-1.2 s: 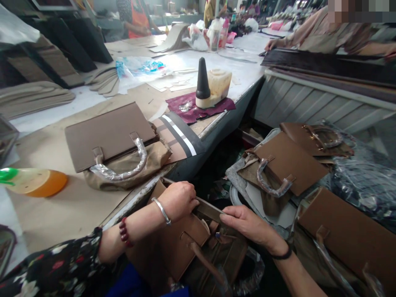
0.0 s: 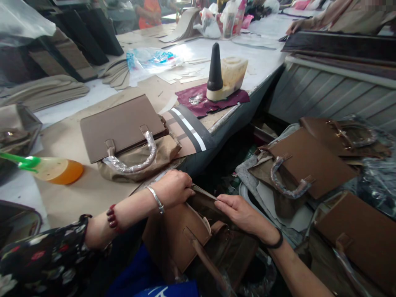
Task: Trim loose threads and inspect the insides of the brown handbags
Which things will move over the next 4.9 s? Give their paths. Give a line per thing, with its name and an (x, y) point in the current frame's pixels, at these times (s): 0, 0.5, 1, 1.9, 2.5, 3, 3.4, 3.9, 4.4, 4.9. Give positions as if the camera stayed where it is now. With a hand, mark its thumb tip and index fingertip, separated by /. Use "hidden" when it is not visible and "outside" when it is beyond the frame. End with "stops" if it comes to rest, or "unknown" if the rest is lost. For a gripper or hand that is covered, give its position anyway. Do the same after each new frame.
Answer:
brown handbag with olive lining: (199, 239) (199, 239) (200, 239) (199, 239) (199, 238) (198, 238) (199, 238) (202, 243) (227, 219) (228, 208)
left hand: (190, 195)/(187, 200) (189, 193)/(186, 198) (188, 193)/(186, 198) (187, 193)/(186, 198) (187, 193)/(185, 198) (187, 193)/(186, 197) (188, 192)/(186, 196) (194, 207)/(192, 198) (209, 199)/(199, 169) (194, 212)/(198, 192)
right hand: (212, 206)/(220, 217) (212, 208)/(215, 219) (212, 207)/(212, 217) (202, 195)/(205, 206) (194, 186)/(197, 196) (193, 185)/(197, 193) (200, 183)/(201, 192) (204, 197)/(206, 205) (234, 180)/(238, 193) (239, 176)/(243, 188)

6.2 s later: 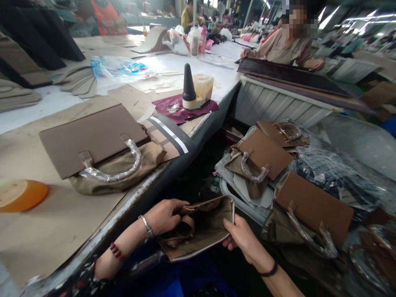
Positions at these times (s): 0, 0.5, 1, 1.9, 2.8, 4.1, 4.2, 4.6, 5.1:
brown handbag with olive lining: (198, 229) (193, 245) (197, 248) (192, 236) (186, 224) (185, 208) (184, 207) (183, 208) (183, 215)
left hand: (174, 221)/(190, 211) (186, 231)/(192, 216) (185, 218)/(177, 226) (187, 201)/(185, 205) (188, 200)/(185, 206) (184, 190)/(185, 192) (184, 190)/(185, 191) (185, 190)/(184, 194) (188, 195)/(185, 204)
right hand: (220, 220)/(219, 223) (218, 230)/(215, 231) (229, 260)/(229, 267) (225, 238)/(225, 244) (197, 219)/(206, 214) (194, 189)/(198, 197) (194, 188)/(197, 197) (193, 188)/(196, 197) (192, 191)/(194, 201)

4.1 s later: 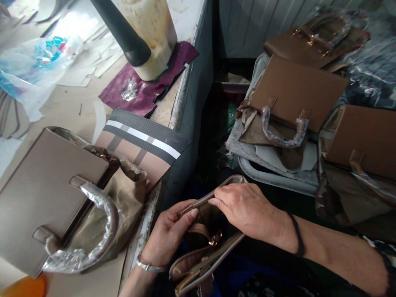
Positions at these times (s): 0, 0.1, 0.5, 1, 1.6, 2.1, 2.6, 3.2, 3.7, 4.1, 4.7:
brown handbag with olive lining: (207, 239) (205, 238) (204, 241) (209, 253) (215, 259) (208, 258) (207, 263) (212, 268) (204, 261) (206, 259) (206, 252)
left hand: (196, 214)/(199, 207) (196, 214)/(199, 205) (197, 216)/(199, 211) (205, 226)/(205, 230) (199, 238)/(200, 243) (192, 244)/(195, 246) (190, 248)/(191, 252) (193, 255)/(194, 252) (194, 257)/(197, 233) (210, 228)/(202, 229) (204, 230)/(201, 231)
right hand: (209, 201)/(218, 209) (208, 200)/(218, 208) (207, 200)/(216, 209) (208, 209)/(216, 216) (224, 214)/(228, 220) (215, 210)/(215, 196) (215, 212)/(204, 199) (216, 213)/(210, 209) (208, 209)/(207, 204) (208, 211)/(206, 204) (215, 199)/(220, 198)

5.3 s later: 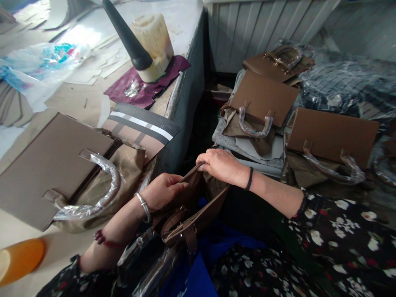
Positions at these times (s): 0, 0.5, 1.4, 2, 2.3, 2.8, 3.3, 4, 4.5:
brown handbag with olive lining: (191, 210) (189, 213) (190, 210) (194, 198) (190, 202) (188, 202) (187, 201) (192, 200) (203, 198)
left hand: (190, 190)/(187, 197) (190, 191)/(188, 196) (193, 177)/(195, 179) (186, 178)/(188, 182) (179, 177)/(181, 179) (179, 175)/(183, 177) (179, 175)/(184, 178) (180, 170)/(188, 164) (177, 166)/(184, 162)
right hand: (197, 171)/(195, 170) (196, 171)/(196, 173) (208, 186)/(209, 163) (205, 155)/(202, 155) (197, 164)/(189, 149) (183, 165)/(178, 162) (183, 165)/(179, 164) (187, 166)/(185, 156) (204, 169)/(200, 171)

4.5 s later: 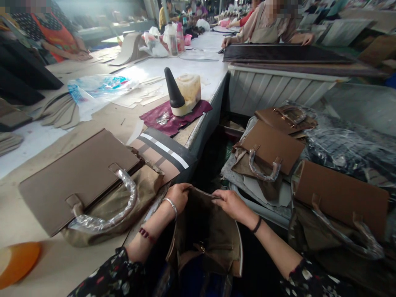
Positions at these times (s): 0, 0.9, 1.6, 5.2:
brown handbag with olive lining: (205, 235) (206, 235) (211, 238) (236, 227)
left hand: (187, 194)/(193, 191) (194, 195)/(201, 195) (203, 197)/(208, 197) unknown
right hand: (211, 203)/(207, 204) (202, 197)/(206, 199) (210, 197)/(214, 202) (265, 239)/(257, 208)

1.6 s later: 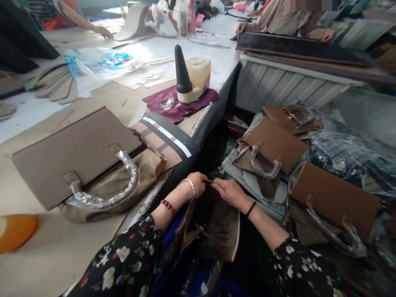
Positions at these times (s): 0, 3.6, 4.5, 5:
brown handbag with olive lining: (207, 227) (236, 218) (213, 211) (225, 214)
right hand: (210, 188)/(213, 193) (264, 231)/(258, 203) (240, 202)/(239, 187) unknown

